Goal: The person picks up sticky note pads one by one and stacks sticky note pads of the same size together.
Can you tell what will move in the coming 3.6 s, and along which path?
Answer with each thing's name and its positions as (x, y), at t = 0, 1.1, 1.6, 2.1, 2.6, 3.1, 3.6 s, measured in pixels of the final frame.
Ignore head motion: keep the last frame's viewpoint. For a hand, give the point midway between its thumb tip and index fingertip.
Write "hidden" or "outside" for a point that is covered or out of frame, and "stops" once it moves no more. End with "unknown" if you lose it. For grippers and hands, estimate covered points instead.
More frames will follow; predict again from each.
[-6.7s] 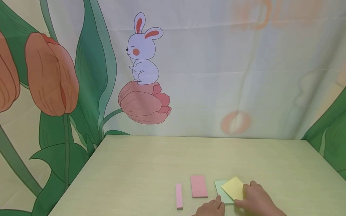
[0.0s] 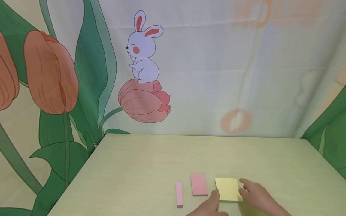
left hand: (214, 190) (213, 184) (213, 185) (218, 194) (223, 201) (224, 199) (223, 198)
right hand: (228, 177) (228, 174) (228, 172) (224, 167) (217, 167) stops

